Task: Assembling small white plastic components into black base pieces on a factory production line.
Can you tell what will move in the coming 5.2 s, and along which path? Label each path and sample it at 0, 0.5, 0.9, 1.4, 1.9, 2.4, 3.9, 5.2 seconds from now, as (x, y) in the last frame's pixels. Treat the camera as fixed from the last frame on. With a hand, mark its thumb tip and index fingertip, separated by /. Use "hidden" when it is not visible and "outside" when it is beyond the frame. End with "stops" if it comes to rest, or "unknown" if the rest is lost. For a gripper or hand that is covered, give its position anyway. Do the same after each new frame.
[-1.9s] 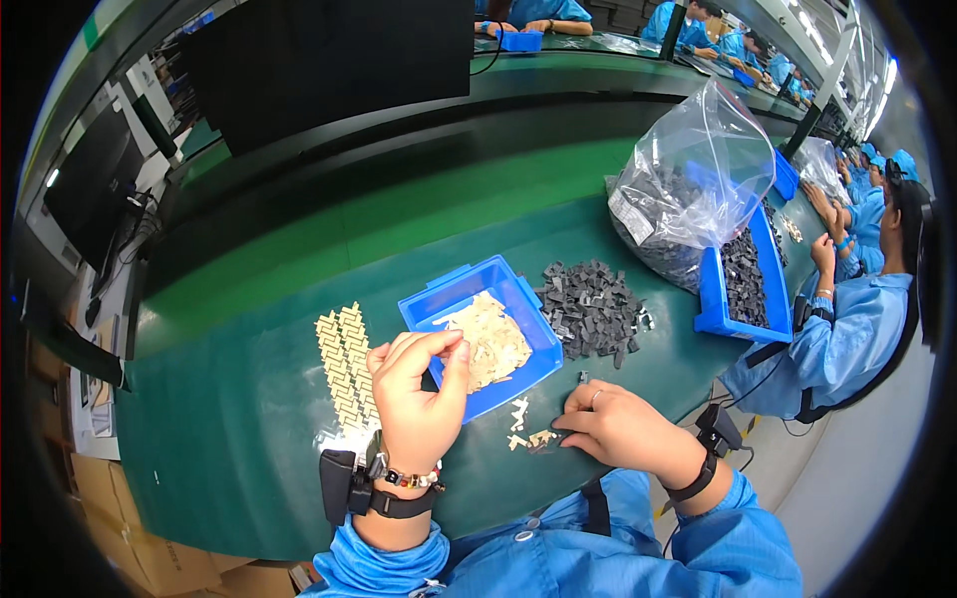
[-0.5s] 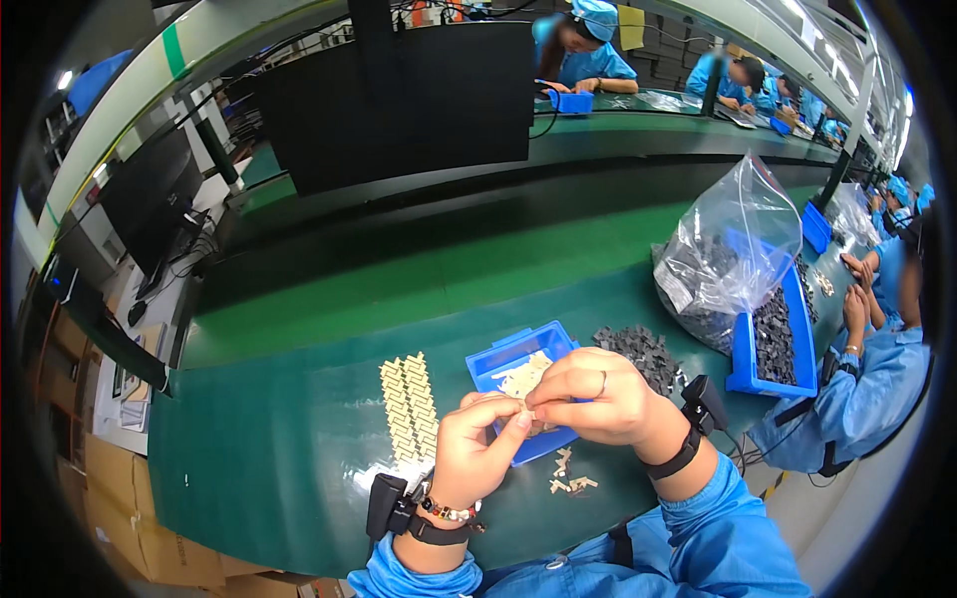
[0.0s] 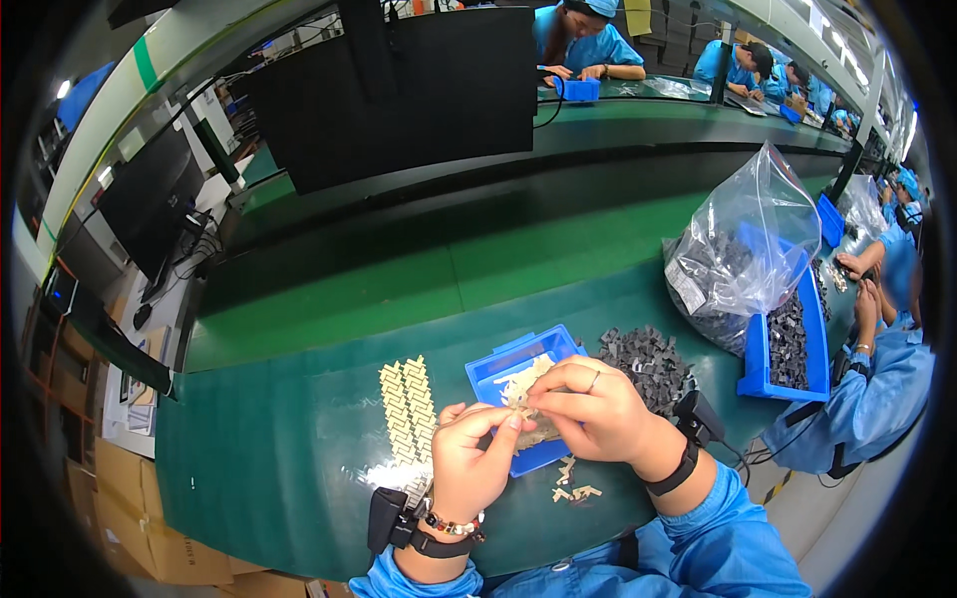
narrow strip of beige adhesive parts: (408, 410) (408, 410) (408, 410) (418, 465) hidden hidden (881, 240) hidden
small cream plastic component: (522, 411) (388, 400) (391, 408) (331, 436) hidden hidden hidden hidden
left hand: (514, 417)/(524, 421) (380, 407)/(390, 392) (396, 408)/(400, 395) (328, 438)/(320, 408) (365, 442)/(363, 415) (404, 452)/(400, 428) (408, 378)/(404, 367) (392, 365)/(390, 354)
right hand: (553, 409)/(538, 404) (457, 450)/(441, 422) (446, 398)/(433, 367) (361, 411)/(353, 377) (360, 402)/(358, 372) (369, 381)/(358, 357) (889, 229)/(885, 218) (885, 186)/(856, 183)

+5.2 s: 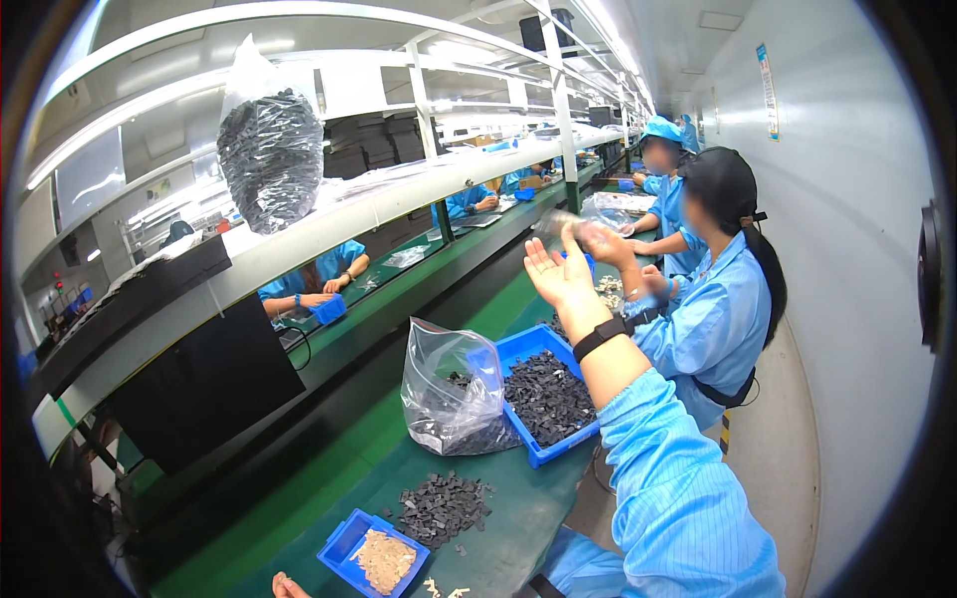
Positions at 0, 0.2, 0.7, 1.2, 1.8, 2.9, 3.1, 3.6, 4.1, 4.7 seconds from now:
clear sheets of beige adhesive parts: hidden hidden (113, 288) (122, 265) (188, 239) (234, 245) (291, 243) (426, 160) (301, 158) (114, 293)
black foam tray: (135, 303) (135, 303) (135, 303) (135, 303) (135, 303) (135, 303) (135, 303) (118, 300) (114, 266) (109, 275)
left hand: (284, 579)/(281, 574) (285, 577)/(283, 573) (311, 582)/(312, 580) (316, 575)/(316, 573) (308, 575)/(308, 571) (308, 573)/(308, 568) (304, 575)/(305, 570) (148, 372)/(147, 371) (172, 395)/(170, 390) (174, 387)/(177, 387)
right hand: (568, 225)/(549, 243) (583, 223)/(553, 259) (200, 269)/(189, 218) (161, 228)/(171, 219) (259, 197)/(259, 191) (300, 212)/(301, 204) (365, 239)/(350, 228) (515, 187)/(499, 180) (417, 175)/(388, 164) (139, 289)/(151, 298)

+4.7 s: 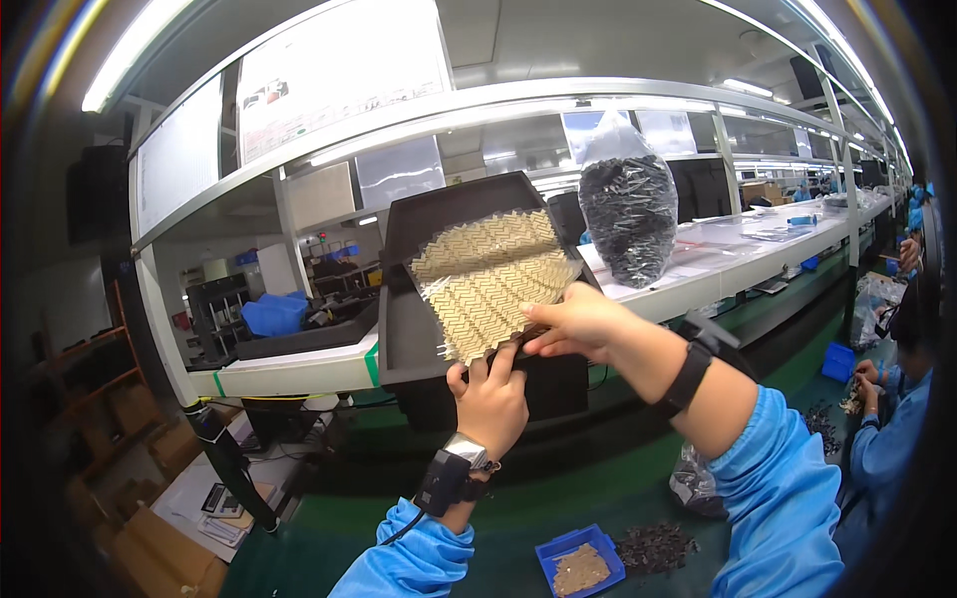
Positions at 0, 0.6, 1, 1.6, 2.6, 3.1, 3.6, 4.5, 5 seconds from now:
clear sheets of beige adhesive parts: (493, 303) (484, 338) (477, 316) (465, 321) (486, 299) (717, 196) (840, 319) (704, 520) (673, 521)
black foam tray: (476, 281) (464, 287) (462, 292) (463, 276) (469, 270) (491, 286) (486, 319) stops
left hand: (514, 384)/(516, 385) (513, 382)/(512, 380) (513, 380)/(516, 376) (517, 383)/(521, 382) (513, 393)/(521, 376) (525, 375)/(521, 379) (481, 379)/(486, 380) (650, 561)/(649, 564) (608, 574)/(608, 573)
right hand: (521, 307)/(521, 312) (506, 306)/(546, 283) (513, 322)/(547, 298) (500, 317)/(546, 273) (507, 259)/(512, 241) (756, 190)/(740, 183) (864, 335)/(858, 334) (743, 523)/(747, 494) (723, 521)/(729, 494)

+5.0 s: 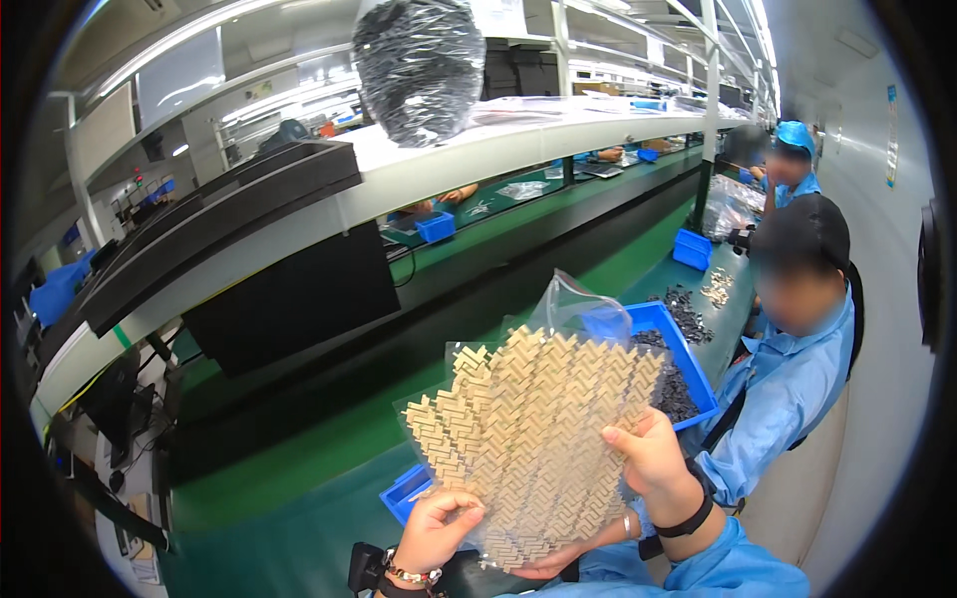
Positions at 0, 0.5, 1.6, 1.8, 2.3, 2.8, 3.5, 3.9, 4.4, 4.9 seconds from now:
clear sheets of beige adhesive parts: (535, 441) (502, 442) (504, 437) (501, 438) (450, 431) (439, 427) (422, 418) (459, 446) (488, 430) (513, 489)
left hand: (482, 512)/(481, 509) (454, 511)/(453, 506) (448, 510)/(445, 506) (456, 509)/(453, 503) (443, 505)/(441, 505) (430, 493)/(427, 492) (407, 494)/(403, 485) (427, 492)/(423, 491) (427, 485)/(424, 482) (417, 469)/(415, 454)
right hand: (601, 436)/(599, 401) (586, 433)/(577, 406) (586, 442)/(581, 416) (568, 452)/(558, 425) (542, 449)/(541, 445) (531, 463)/(523, 451) (526, 489)/(517, 481) (537, 468)/(537, 461) (589, 444)/(594, 436) (610, 455)/(630, 459)

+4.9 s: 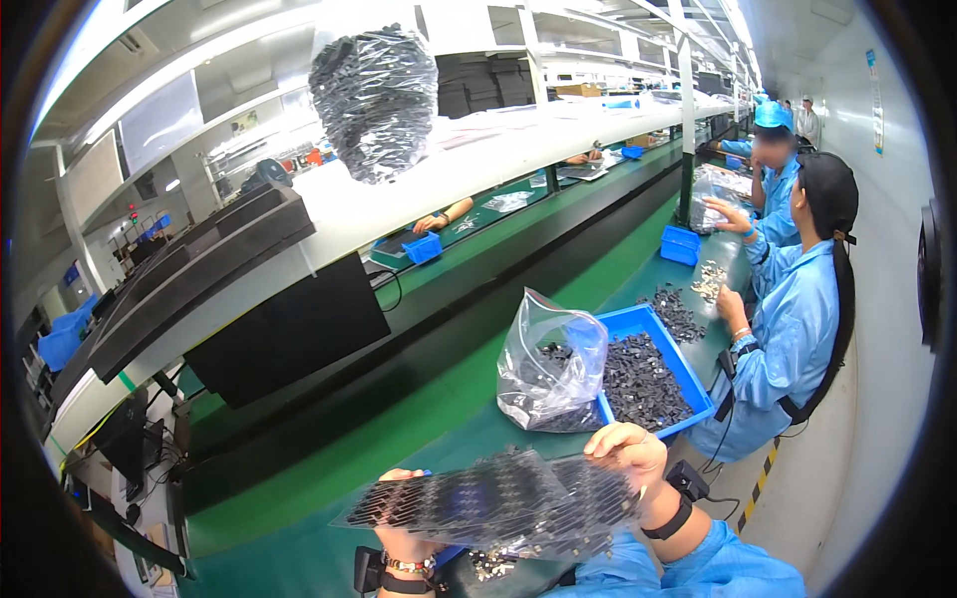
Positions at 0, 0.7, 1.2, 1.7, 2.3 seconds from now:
clear sheets of beige adhesive parts: (496, 505) (495, 523) (494, 520) (535, 483) (675, 410)
left hand: (407, 489)/(404, 475) (399, 485)/(409, 469) (400, 487)/(416, 471) (456, 505)/(460, 503) (565, 537)/(556, 536)
right hand: (591, 468)/(612, 471) (585, 489)/(610, 486) (588, 481)/(603, 476) (594, 461)/(595, 454) (711, 429)/(705, 406)

